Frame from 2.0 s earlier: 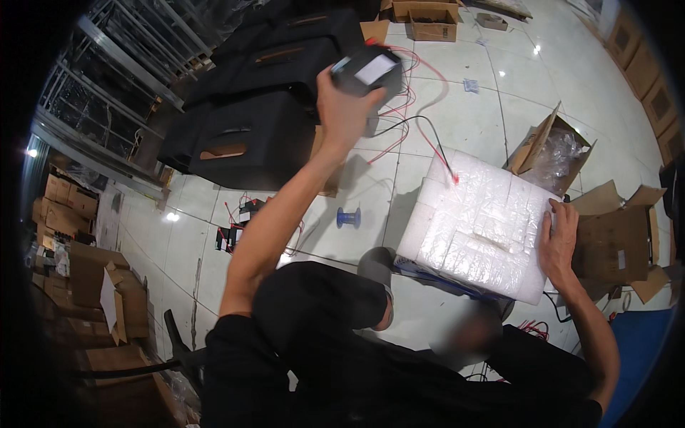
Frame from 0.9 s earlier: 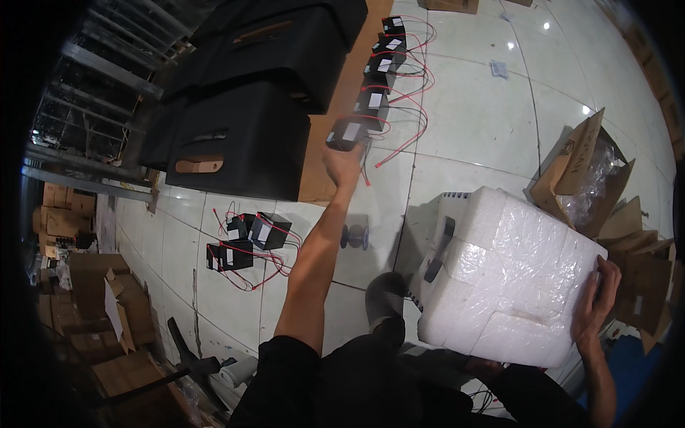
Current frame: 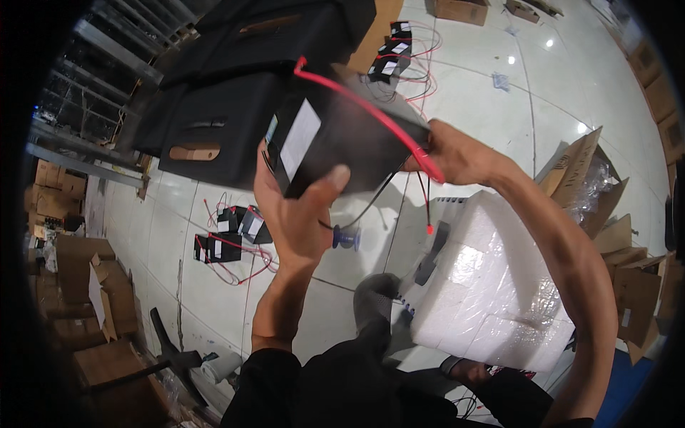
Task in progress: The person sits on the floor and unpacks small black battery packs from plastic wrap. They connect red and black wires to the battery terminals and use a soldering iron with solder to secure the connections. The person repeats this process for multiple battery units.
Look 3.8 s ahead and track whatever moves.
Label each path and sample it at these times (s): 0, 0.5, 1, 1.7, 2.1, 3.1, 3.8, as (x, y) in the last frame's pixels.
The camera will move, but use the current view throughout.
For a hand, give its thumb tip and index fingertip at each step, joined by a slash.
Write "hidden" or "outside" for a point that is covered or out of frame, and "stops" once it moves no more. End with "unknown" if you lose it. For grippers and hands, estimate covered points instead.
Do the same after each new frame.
black battery with attached red and black leads: (337, 134) (334, 123) (356, 133) (365, 117) (374, 126) stops
left hand: (340, 173)/(301, 122) (355, 136)/(319, 135) (374, 145)/(340, 138) (380, 127)/(347, 124) (339, 216)/(329, 206) (368, 277)/(364, 275) (373, 297)/(369, 297)
right hand: (407, 173)/(406, 158) (471, 150)/(485, 156) (473, 138)/(481, 137) (475, 132)/(484, 119) (536, 162)/(539, 131) (659, 308)/(659, 306) (642, 306)/(645, 310)

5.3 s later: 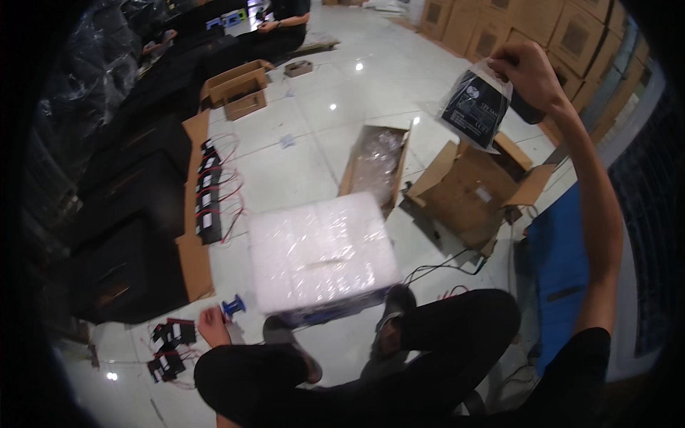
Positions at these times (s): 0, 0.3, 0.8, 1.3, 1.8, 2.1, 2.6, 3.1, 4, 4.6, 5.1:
black battery with white label: (475, 109) (338, 217) (321, 263) (325, 251) (328, 250) (324, 251) (325, 250) (328, 250) (314, 256) (318, 256) (325, 250)
clear plastic battery bag: (478, 98) (340, 200) (323, 270) (329, 271) (333, 270) (333, 270) (336, 269) (336, 272) (321, 276) (333, 275) (328, 273)
left hand: (215, 305)/(217, 309) (243, 247)/(243, 226) (319, 290)/(298, 235) (329, 288)/(306, 236) (329, 288)/(304, 239) (327, 286)/(300, 239) (327, 288)/(300, 240) (328, 288)/(303, 239) (328, 287)/(307, 248) (327, 289)/(302, 244) (326, 288)/(301, 238)
right hand: (493, 63)/(494, 63) (346, 160)/(349, 158) (343, 283)/(328, 244) (353, 276)/(338, 221) (362, 238)/(350, 214) (354, 253)/(342, 244) (351, 248)/(338, 231) (346, 235)/(337, 220) (307, 264)/(301, 230) (309, 244)/(311, 233) (396, 105)/(407, 89)

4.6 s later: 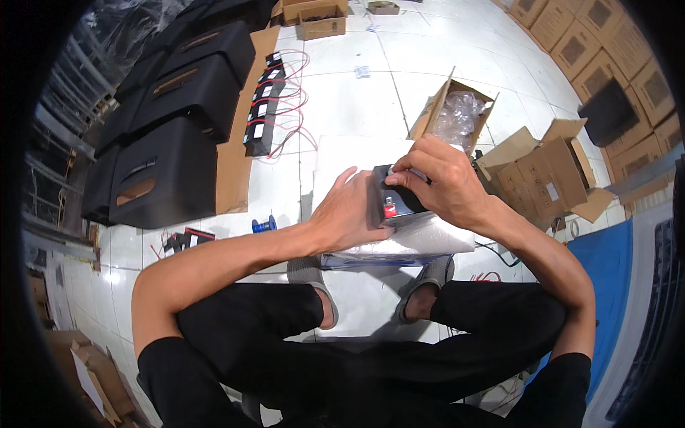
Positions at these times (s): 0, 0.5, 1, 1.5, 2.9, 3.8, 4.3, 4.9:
black battery with white label: (401, 195) (403, 191) (406, 191) (408, 185) (420, 192) (420, 192) (420, 192) (413, 183)
clear plastic battery bag: (398, 221) (394, 217) (395, 218) (377, 205) (479, 41) (455, 128) hidden hidden
left hand: (388, 235)/(373, 177) (388, 233)/(373, 171) (387, 235)/(376, 176) (386, 223)/(375, 171) (353, 151)/(341, 132) (350, 185)/(350, 162) (357, 176)/(353, 155) (407, 248)/(381, 161)
right hand: (395, 179)/(402, 167) (508, 70)/(521, 60) (460, 128)/(454, 101) (416, 218)/(412, 152) (498, 54)/(499, 50) (454, 133)/(460, 134) (453, 202)/(451, 142) (400, 226)/(444, 176)

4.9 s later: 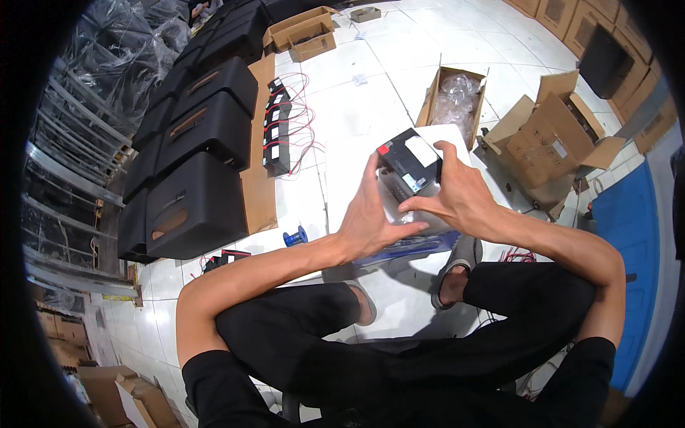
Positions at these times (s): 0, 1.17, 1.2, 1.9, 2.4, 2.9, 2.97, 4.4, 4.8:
black battery with white label: (409, 164) (416, 169) (416, 168) (416, 164) (416, 163) (417, 164) (418, 163) (398, 170) (386, 164)
left hand: (420, 226)/(379, 151) (406, 206)/(385, 151) stops
right hand: (407, 205)/(440, 153) (428, 176)/(432, 138) (428, 170)/(433, 139) (431, 159)/(431, 139) (434, 160)/(432, 139) (433, 163)/(431, 137) (434, 159)/(432, 138) (452, 133)/(455, 145) (589, 211)/(587, 209)

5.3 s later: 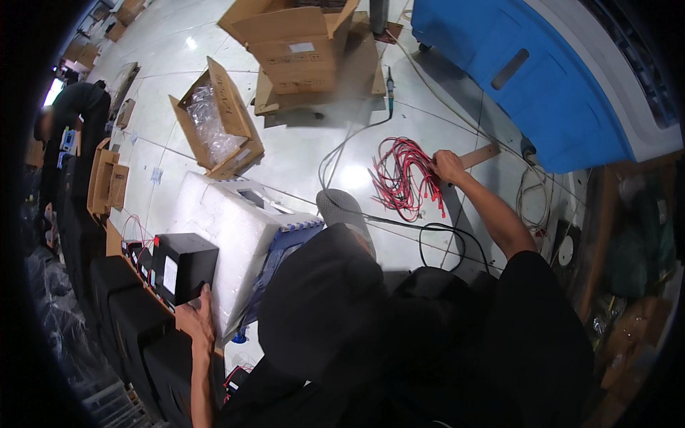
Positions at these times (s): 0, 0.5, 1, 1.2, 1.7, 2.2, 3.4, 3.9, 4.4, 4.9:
red and black wire lead with connector: (432, 167) (430, 79) (207, 364) (143, 341) (180, 356) (197, 326) (209, 297) (219, 290) (214, 290) (203, 280)
left hand: (204, 288)/(189, 283) (190, 300)/(153, 278) (124, 331)/(180, 282) (97, 307)/(119, 308) (120, 314)/(135, 303) (207, 337)/(241, 344) (218, 300)/(229, 293) (189, 285)/(205, 287) (194, 294)/(211, 295) (194, 295)/(210, 297)
right hand: (431, 164)/(437, 163) (449, 81)/(451, 87) (275, 390)/(260, 408) (278, 361)/(255, 366) (322, 375)/(304, 358) (178, 325)/(191, 319) (173, 285)/(184, 271) (165, 237)/(176, 229) (168, 227)/(178, 211) (168, 226)/(175, 209)

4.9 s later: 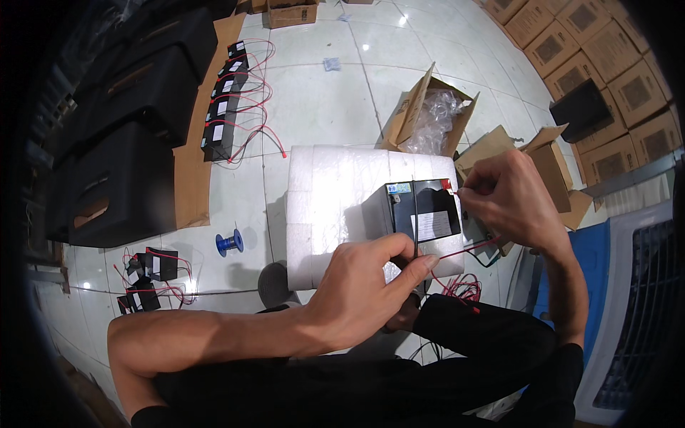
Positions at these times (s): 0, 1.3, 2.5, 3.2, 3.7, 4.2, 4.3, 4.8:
black battery with white label: (415, 212) (415, 212) (415, 212) (415, 212) (415, 212) (415, 212) (415, 212) (402, 210)
red and black wire lead with connector: (437, 262) (434, 271) (426, 276) (447, 270) (451, 263) (447, 262) (449, 263) (410, 276)
left hand: (426, 264)/(412, 273) (431, 259)/(408, 271) (423, 260)/(408, 273) (435, 271)/(419, 277) (432, 273)/(417, 278) (431, 279)/(419, 280) (424, 275)/(417, 273) (399, 238)/(374, 185)
right hand: (468, 196)/(475, 194) (462, 201)/(463, 193) (460, 208)/(460, 190) (421, 208)/(423, 204) (423, 202)/(428, 200) (421, 197)/(427, 190) (422, 204)/(428, 199) (415, 210)/(421, 204)

